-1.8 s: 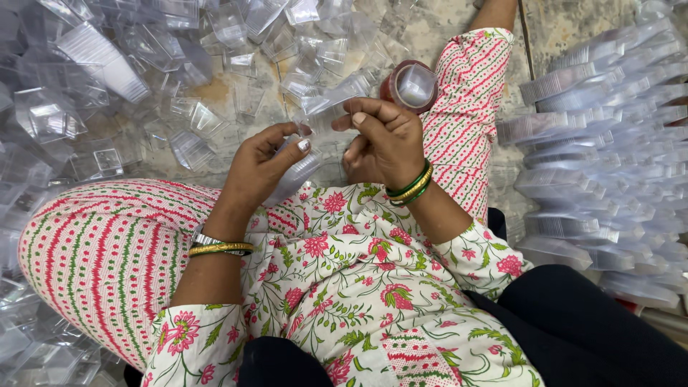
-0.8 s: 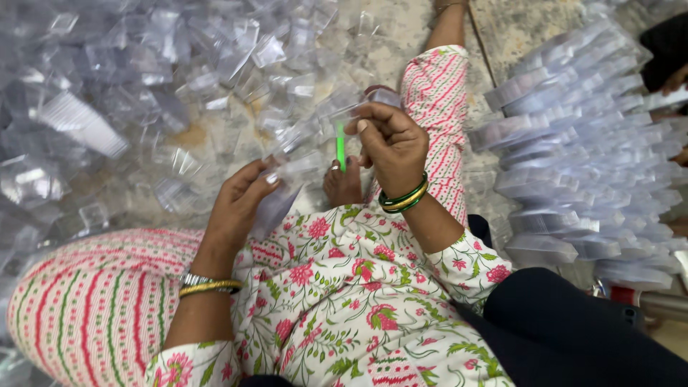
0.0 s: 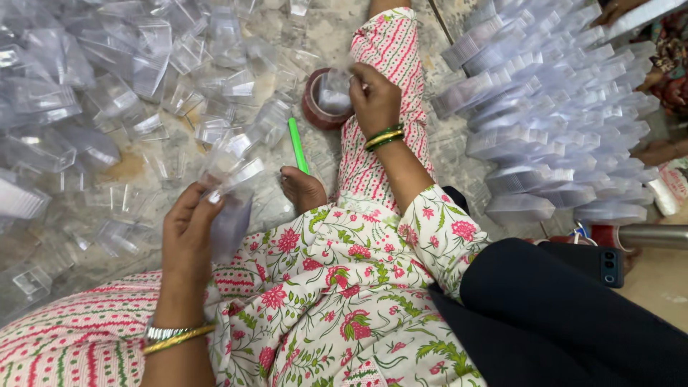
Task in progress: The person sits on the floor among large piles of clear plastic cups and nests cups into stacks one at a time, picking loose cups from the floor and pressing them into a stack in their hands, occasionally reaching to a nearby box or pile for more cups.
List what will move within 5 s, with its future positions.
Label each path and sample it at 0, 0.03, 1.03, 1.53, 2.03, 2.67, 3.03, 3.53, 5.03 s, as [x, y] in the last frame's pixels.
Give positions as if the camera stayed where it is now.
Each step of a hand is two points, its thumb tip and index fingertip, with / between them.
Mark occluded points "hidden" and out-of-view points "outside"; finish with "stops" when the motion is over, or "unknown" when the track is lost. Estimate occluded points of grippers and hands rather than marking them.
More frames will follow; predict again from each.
stack of clear plastic cups: [229, 220] [232, 222] [254, 202] [215, 198] [221, 209] [257, 202] [244, 183] [176, 189] [249, 197]
clear plastic cup: [234, 172] [234, 177] [256, 144] hidden hidden hidden hidden hidden hidden
left hand: [216, 200]/[221, 179] [218, 199]/[221, 178] [252, 179]/[249, 157] [172, 175]/[192, 155] [198, 177]/[210, 165] [250, 177]/[245, 157] [235, 168]/[223, 144] [142, 175]/[124, 157] [243, 182]/[227, 156]
right hand: [356, 81]/[354, 71] [353, 84]/[349, 74] [290, 158]/[273, 148] [234, 228]/[222, 218] [280, 111]/[281, 108] [273, 134]/[270, 127] [249, 137]/[244, 132] [267, 157]/[237, 141] [263, 147]/[259, 150]

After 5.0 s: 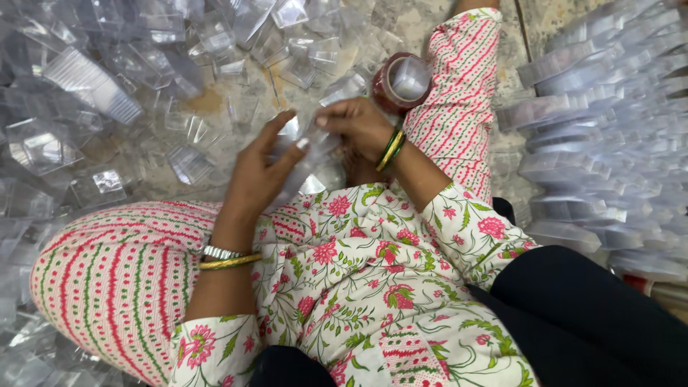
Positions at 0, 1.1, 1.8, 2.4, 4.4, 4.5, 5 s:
stack of clear plastic cups: [301, 161] [281, 151] [284, 159] [292, 165] [285, 183] [289, 183] [283, 158]
left hand: [300, 145]/[291, 118] [245, 109]/[280, 94] [248, 117]/[299, 119] [266, 132]/[308, 136] [277, 134]/[297, 142] [279, 131]/[294, 132] [241, 116]/[279, 99]
right hand: [323, 119]/[317, 121] [330, 128]/[327, 90] [323, 155]/[310, 99] [318, 162]/[290, 110] [406, 60]/[442, 33] [375, 82]/[404, 46] [313, 131]/[301, 109]

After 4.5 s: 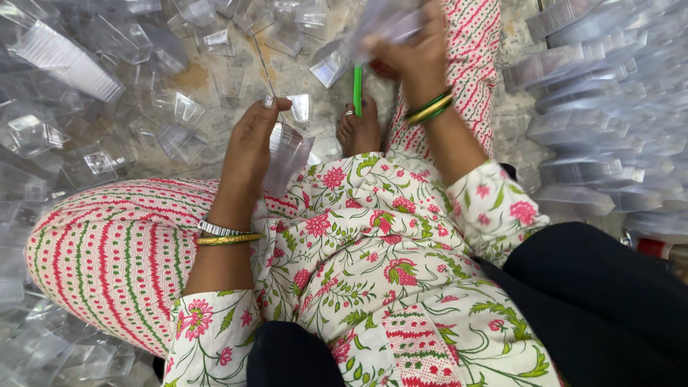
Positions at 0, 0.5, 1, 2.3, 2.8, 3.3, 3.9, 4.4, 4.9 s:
stack of clear plastic cups: [286, 158] [277, 132] [287, 145] [511, 57] [532, 113] hidden hidden hidden hidden
stack of clear plastic cups: [334, 60] [334, 60] [334, 60] [334, 60] [334, 60] [334, 60] [328, 77] [323, 90] [306, 117]
left hand: [270, 104]/[287, 105] [227, 88]/[267, 69] [246, 99]/[279, 82] [156, 102]/[209, 88] [177, 100]/[214, 93] [129, 92]/[159, 80] [180, 85]/[182, 80] [206, 82]/[209, 81] [311, 142]/[305, 89]
right hand: [370, 44]/[399, 2] [309, 104]/[295, 81] [317, 97]/[305, 86] [550, 63]/[499, 38] [552, 112]/[519, 117] [514, 57]/[497, 53] [277, 52]/[278, 15] [332, 91]/[326, 68] [334, 103]/[325, 94]

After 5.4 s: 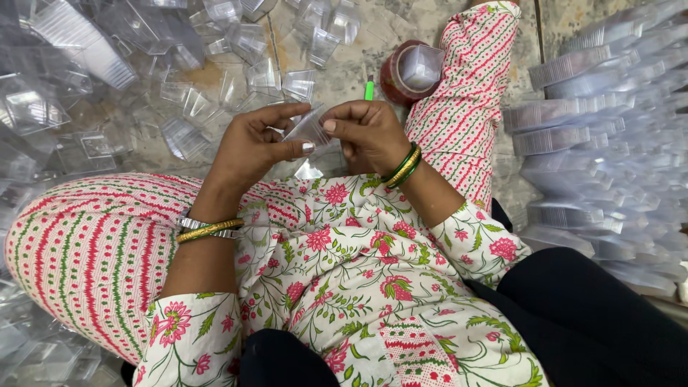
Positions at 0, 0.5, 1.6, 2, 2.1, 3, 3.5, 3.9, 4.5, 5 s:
stack of clear plastic cups: [310, 131] [309, 132] [237, 120] [230, 114] [231, 114] [230, 115] [269, 130] [265, 124] [246, 120] [236, 118]
clear plastic cup: hidden hidden hidden hidden hidden [318, 77] [301, 83] hidden hidden hidden
left hand: [307, 151]/[307, 108] [306, 154]/[306, 111] [228, 78]/[235, 86] [213, 75]/[215, 91] [211, 75]/[213, 92] [223, 72]/[223, 87] [283, 115]/[264, 106] [290, 111]/[271, 89] [232, 87]/[238, 98] [228, 88]/[233, 99]
right hand: [333, 122]/[327, 120] [330, 125]/[325, 123] [313, 88]/[312, 86] [316, 89]/[313, 76] [322, 93]/[316, 77] [332, 82]/[316, 68] [320, 91]/[315, 74] [311, 78]/[300, 66] [324, 51]/[329, 46] [323, 54]/[327, 54]

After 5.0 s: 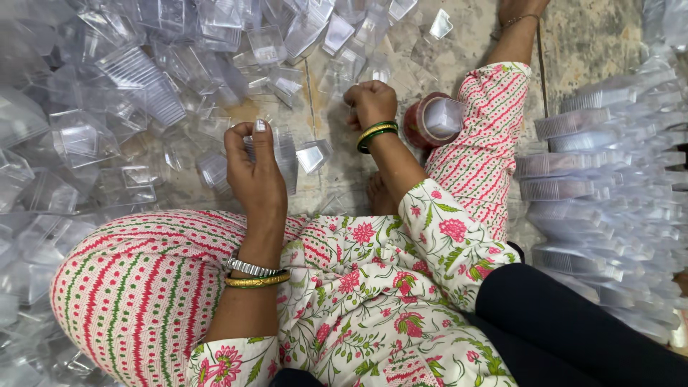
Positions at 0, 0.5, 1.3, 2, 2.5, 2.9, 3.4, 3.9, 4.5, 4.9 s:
stack of clear plastic cups: [283, 161] [284, 165] [308, 178] [315, 167] [298, 168] [277, 172] [276, 167] [267, 161] [286, 170] [279, 136]
clear plastic cup: hidden hidden [335, 105] [347, 109] [397, 113] [427, 115] hidden hidden hidden hidden
left hand: [260, 124]/[262, 133] [267, 125]/[266, 133] [312, 140]/[317, 132] [330, 148]/[327, 134] [314, 161]/[312, 134] [288, 146]/[278, 125] [280, 132]/[265, 120] [268, 120]/[252, 113] [294, 131]/[275, 127] [281, 118]/[263, 92]
right hand: [344, 92]/[348, 92] [284, 84]/[292, 72] [356, 120]/[358, 106] [372, 124]/[377, 111] [346, 159]/[337, 142] [440, 119]/[440, 115] [361, 126]/[357, 114] [320, 66]/[324, 55] [349, 105]/[344, 96] [314, 122]/[312, 116]

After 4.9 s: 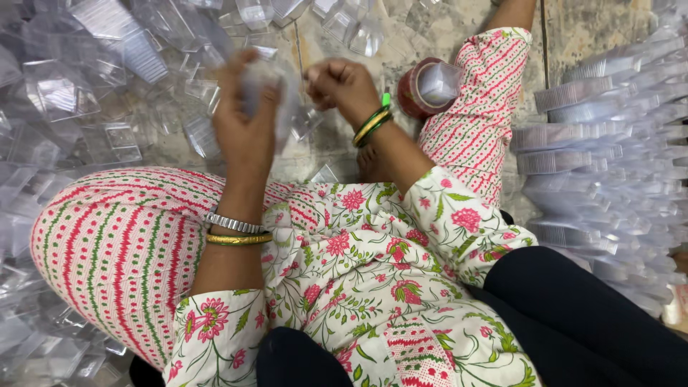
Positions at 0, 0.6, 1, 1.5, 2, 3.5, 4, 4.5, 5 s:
stack of clear plastic cups: [269, 102] [226, 102] [246, 109] [297, 133] [254, 108] [302, 129] [284, 113] [288, 116] [306, 159]
clear plastic cup: hidden hidden [315, 68] [339, 79] hidden hidden hidden hidden hidden
left hand: [270, 83]/[252, 56] [195, 81]/[176, 69] [209, 80]/[208, 67] [308, 110]/[298, 78] [227, 88]/[209, 59] [268, 88]/[293, 74] [211, 75]/[276, 58] [228, 71]/[290, 74] [277, 101]/[324, 113]
right hand: [307, 92]/[305, 86] [281, 56]/[271, 53] [323, 56]/[315, 40] [342, 71]/[333, 56] [281, 15]/outside [337, 93]/[328, 83] [300, 124]/[295, 115] [342, 101]/[342, 82] [353, 121]/[348, 109]

